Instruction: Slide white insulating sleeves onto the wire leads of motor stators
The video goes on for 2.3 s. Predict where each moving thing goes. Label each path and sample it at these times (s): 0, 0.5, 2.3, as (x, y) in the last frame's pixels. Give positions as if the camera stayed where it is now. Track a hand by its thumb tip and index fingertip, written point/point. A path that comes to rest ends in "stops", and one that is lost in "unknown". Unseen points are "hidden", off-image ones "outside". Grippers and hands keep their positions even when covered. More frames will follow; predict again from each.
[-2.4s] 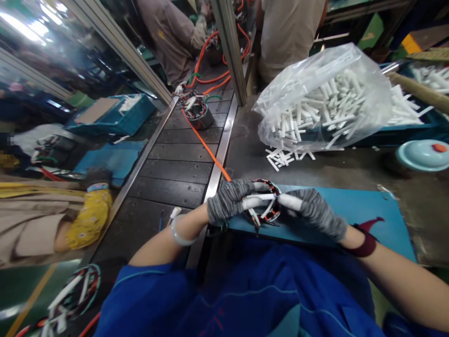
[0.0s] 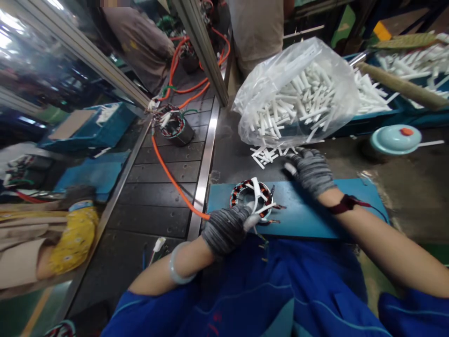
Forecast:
white insulating sleeve: hidden (301, 185) (285, 199)
left hand: (256, 216)/(252, 205) (251, 228)/(255, 217) (255, 218)/(261, 207)
right hand: (283, 165)/(284, 159) (304, 191)/(302, 183) (288, 159)/(286, 159)

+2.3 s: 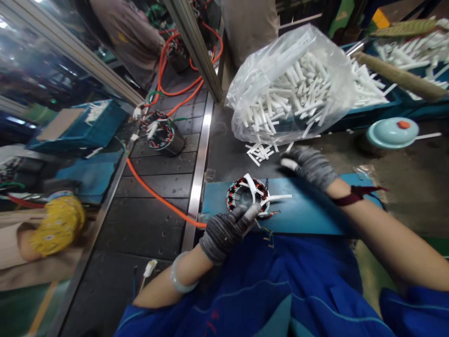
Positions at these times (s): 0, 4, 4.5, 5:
motor stator with orange cable: (247, 198) outside stops
motor stator with orange cable: (163, 135) hidden (238, 208) (241, 198)
right hand: (283, 157)/(282, 156) (310, 205)/(298, 200) (254, 216)/(241, 201) (248, 205)/(247, 198)

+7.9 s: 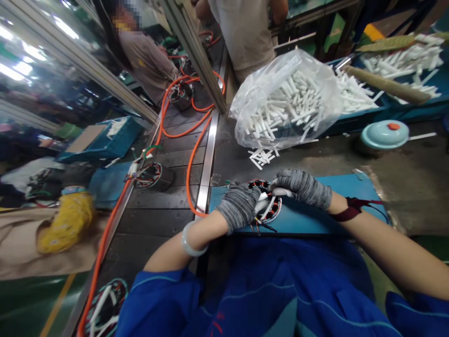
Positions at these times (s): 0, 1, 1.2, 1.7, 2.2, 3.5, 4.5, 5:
motor stator with orange cable: (263, 201) (253, 195) stops
white insulating sleeve: hidden hidden (302, 145) (299, 188) (277, 186) (285, 187) stops
white insulating sleeve: hidden hidden hidden (288, 156) (288, 156) (288, 157) (290, 205) (277, 210)
left hand: (265, 199)/(255, 195) (251, 211)/(249, 197) (260, 208)/(255, 191) (249, 212)/(253, 200) (249, 207)/(258, 194) (257, 211)/(264, 194) (262, 208)/(264, 198) (260, 210)/(265, 203)

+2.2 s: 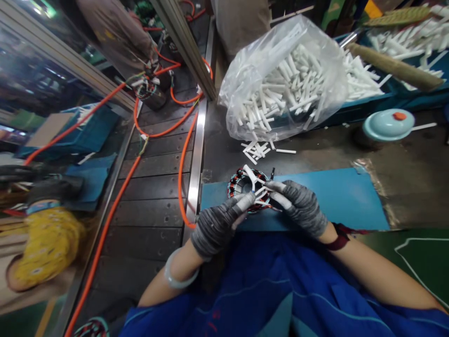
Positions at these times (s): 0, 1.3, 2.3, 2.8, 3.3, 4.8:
motor stator with orange cable: (248, 189) (249, 190) (250, 191) (249, 191) (248, 191) (137, 217)
white insulating sleeve: (286, 151) (287, 152) (290, 210) (276, 216) (275, 212) hidden
left hand: (243, 209)/(254, 195) (253, 212)/(260, 194) (258, 210)/(260, 199) (256, 211)/(261, 203) (254, 209)/(260, 202) (149, 217)/(139, 211)
right hand: (275, 193)/(267, 186) (281, 155)/(281, 158) (292, 213)/(284, 205) (271, 214)/(271, 223) (272, 208)/(266, 221) (300, 209)/(288, 204)

